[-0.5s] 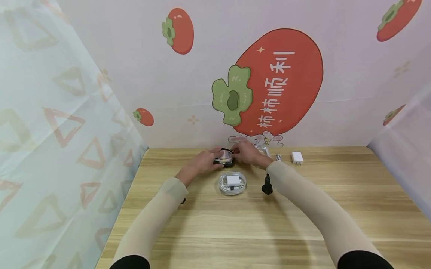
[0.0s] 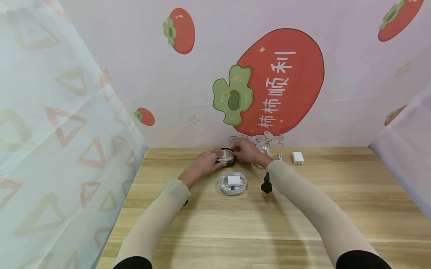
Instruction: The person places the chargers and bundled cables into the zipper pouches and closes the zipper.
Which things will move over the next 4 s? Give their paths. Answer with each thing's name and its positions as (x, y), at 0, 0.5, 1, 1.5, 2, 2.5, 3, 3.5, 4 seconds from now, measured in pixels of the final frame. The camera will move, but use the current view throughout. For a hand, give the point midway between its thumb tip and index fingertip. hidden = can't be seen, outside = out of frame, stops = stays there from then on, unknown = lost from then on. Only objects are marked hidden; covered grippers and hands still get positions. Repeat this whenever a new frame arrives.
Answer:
right hand: (232, 153) (233, 153) (236, 154) (236, 160) (233, 163) stops

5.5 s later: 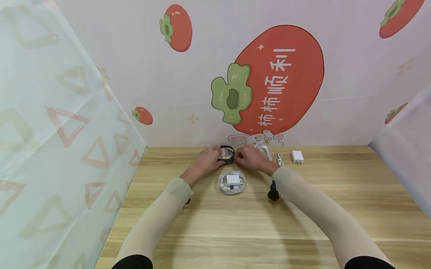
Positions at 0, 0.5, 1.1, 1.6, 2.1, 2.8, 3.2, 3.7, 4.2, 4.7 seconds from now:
clear pouch with black zipper: (225, 155) (221, 156) (221, 156) (221, 156) (220, 157) (218, 156) stops

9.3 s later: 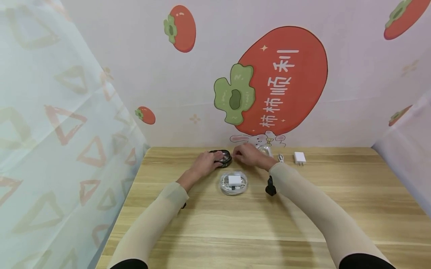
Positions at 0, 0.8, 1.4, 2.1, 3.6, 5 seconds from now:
left hand: (223, 160) (223, 160) (223, 161) (224, 160) (240, 151) (266, 162)
right hand: (234, 158) (232, 153) (230, 153) (231, 153) (254, 148) (279, 163)

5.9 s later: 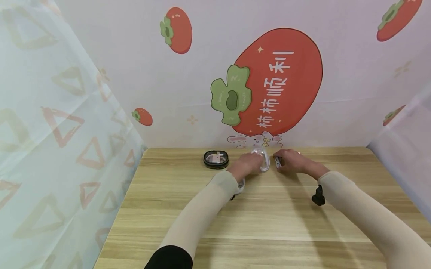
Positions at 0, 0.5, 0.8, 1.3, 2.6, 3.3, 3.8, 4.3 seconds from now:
left hand: (261, 169) (263, 168) (264, 165) (265, 165) (264, 159) (263, 154) (263, 157) (264, 158)

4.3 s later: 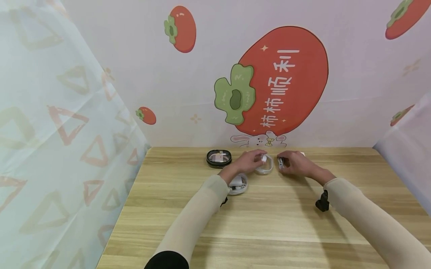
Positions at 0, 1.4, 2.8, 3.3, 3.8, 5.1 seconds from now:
bundled white cable: (281, 162) (268, 160) (263, 164) stops
left hand: (267, 158) (263, 158) (261, 158) stops
right hand: (280, 164) (267, 162) (263, 164) (265, 164) (263, 164) (277, 157)

